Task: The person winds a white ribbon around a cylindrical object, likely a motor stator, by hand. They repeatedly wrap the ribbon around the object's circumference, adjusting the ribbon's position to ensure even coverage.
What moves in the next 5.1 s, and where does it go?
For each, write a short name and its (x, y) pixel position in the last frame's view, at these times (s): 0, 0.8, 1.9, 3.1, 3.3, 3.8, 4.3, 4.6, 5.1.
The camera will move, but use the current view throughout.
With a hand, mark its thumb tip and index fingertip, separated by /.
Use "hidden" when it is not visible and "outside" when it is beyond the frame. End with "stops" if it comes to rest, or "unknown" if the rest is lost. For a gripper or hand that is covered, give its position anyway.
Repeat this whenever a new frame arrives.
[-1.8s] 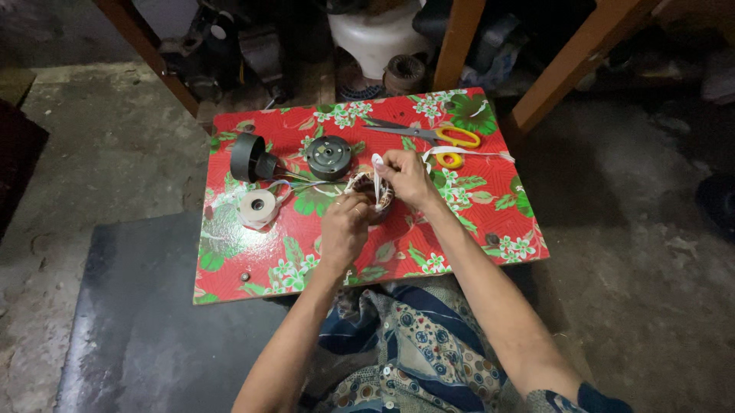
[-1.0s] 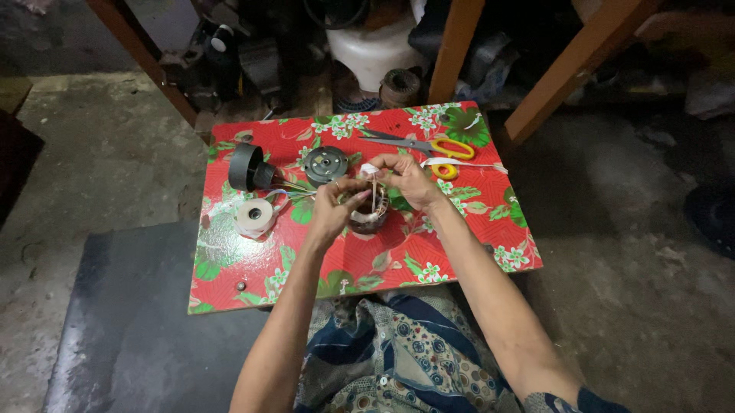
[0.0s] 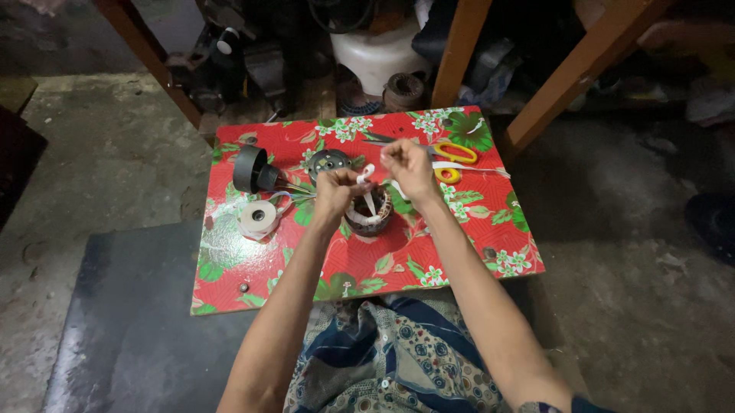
white cloth ribbon strip: (367, 173) (362, 178) (358, 184) (365, 189) (364, 188) (368, 190) (368, 190) (371, 191) (376, 190)
left hand: (368, 185)/(364, 182) (368, 169)/(360, 173) (362, 170)/(350, 175) (388, 232)/(350, 178) (376, 233)/(357, 181) (377, 236)/(352, 198) (365, 231)/(359, 214) (362, 233)/(363, 219) (358, 238)/(363, 223)
right hand: (379, 164)/(379, 158) (371, 201)/(364, 190) (373, 210)/(364, 201) (364, 208)/(359, 201) (361, 208)/(357, 199) (362, 204)/(359, 193) (363, 201)/(361, 196) (364, 198)/(367, 199) (365, 197)/(368, 198)

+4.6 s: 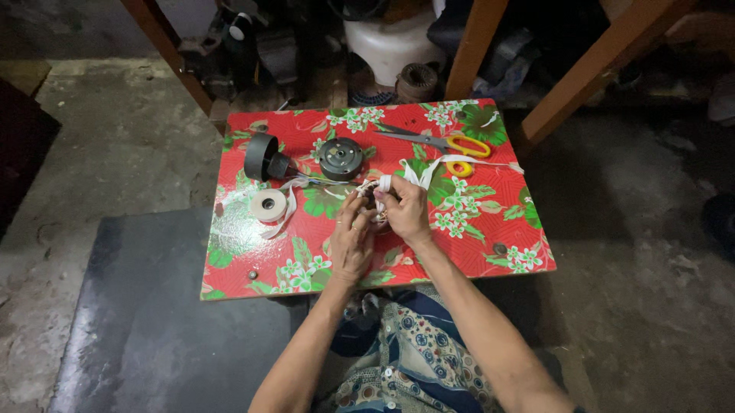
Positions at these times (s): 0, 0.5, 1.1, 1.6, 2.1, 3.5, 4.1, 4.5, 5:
white cloth ribbon strip: (385, 184) (389, 183) (387, 182) (382, 181) (381, 176) (376, 147) (420, 168) (431, 195) (418, 217)
left hand: (374, 227)/(375, 213) (370, 231)/(375, 216) (373, 229)/(376, 216) (382, 211)/(372, 203) (384, 202)/(376, 200) (377, 186)/(367, 181) (370, 174)/(365, 175) stops
right hand: (377, 191)/(381, 192) (378, 190)/(381, 191) (376, 190)/(377, 189) (377, 194)/(372, 187) (377, 188)/(374, 181) (397, 156)/(391, 134) (461, 163)/(463, 160) (412, 225)/(412, 221) (462, 197)/(463, 188)

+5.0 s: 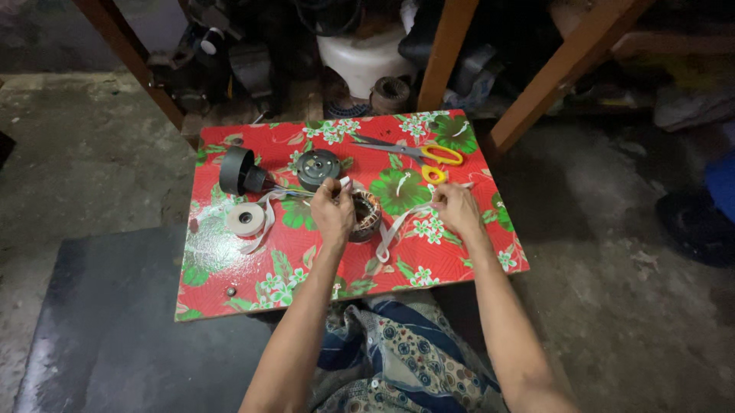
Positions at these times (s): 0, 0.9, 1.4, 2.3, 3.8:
white cloth ribbon strip: (396, 226) (415, 183) (415, 180) (415, 190) (415, 188)
right hand: (437, 205)/(438, 196) (447, 149)/(446, 146) (431, 235)/(436, 234) (394, 243)/(396, 248) (377, 240)/(378, 236)

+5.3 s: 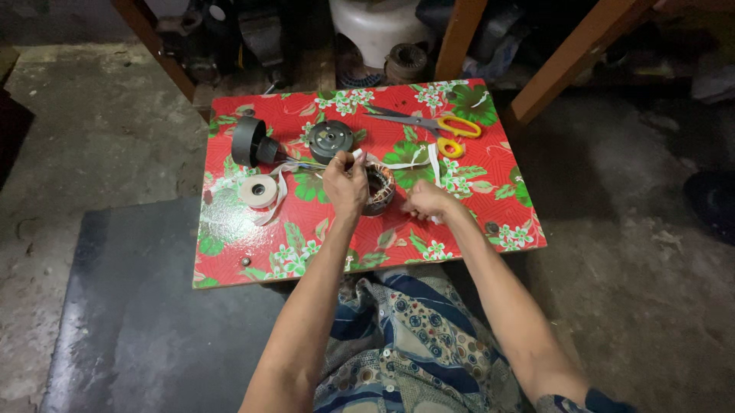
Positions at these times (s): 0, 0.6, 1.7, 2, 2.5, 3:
right hand: (400, 207)/(407, 211) (408, 204)/(415, 207) (414, 202)/(415, 201) (415, 195)/(419, 198) (414, 199)/(413, 196) (396, 207)/(397, 202)

